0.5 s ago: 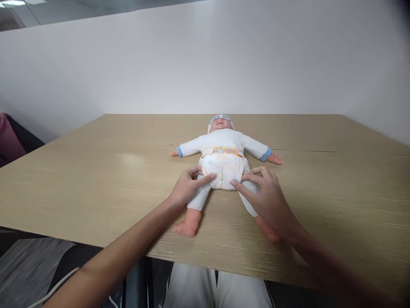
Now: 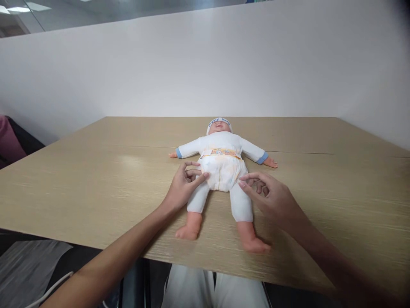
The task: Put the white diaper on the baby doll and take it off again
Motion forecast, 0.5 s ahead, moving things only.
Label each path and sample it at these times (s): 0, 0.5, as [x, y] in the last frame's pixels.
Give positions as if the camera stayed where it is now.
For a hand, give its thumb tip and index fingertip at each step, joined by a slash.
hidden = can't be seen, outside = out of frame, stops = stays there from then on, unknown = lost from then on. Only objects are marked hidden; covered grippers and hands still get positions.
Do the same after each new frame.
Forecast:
left hand: [209, 172]/[199, 166] [233, 157]/[231, 150]
right hand: [240, 182]/[242, 182] [233, 151]/[241, 159]

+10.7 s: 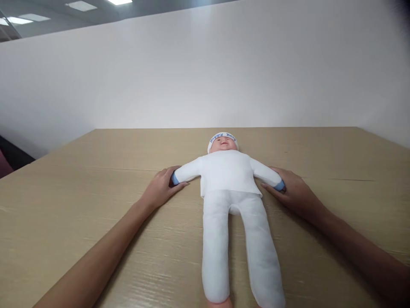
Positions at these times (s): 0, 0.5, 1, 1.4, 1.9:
baby doll in white outfit: [231, 195] [230, 194] [238, 211] stops
left hand: [189, 182]/[182, 168] [182, 182]/[176, 166] outside outside unknown
right hand: [263, 184]/[263, 170] [268, 186]/[273, 170] outside outside unknown

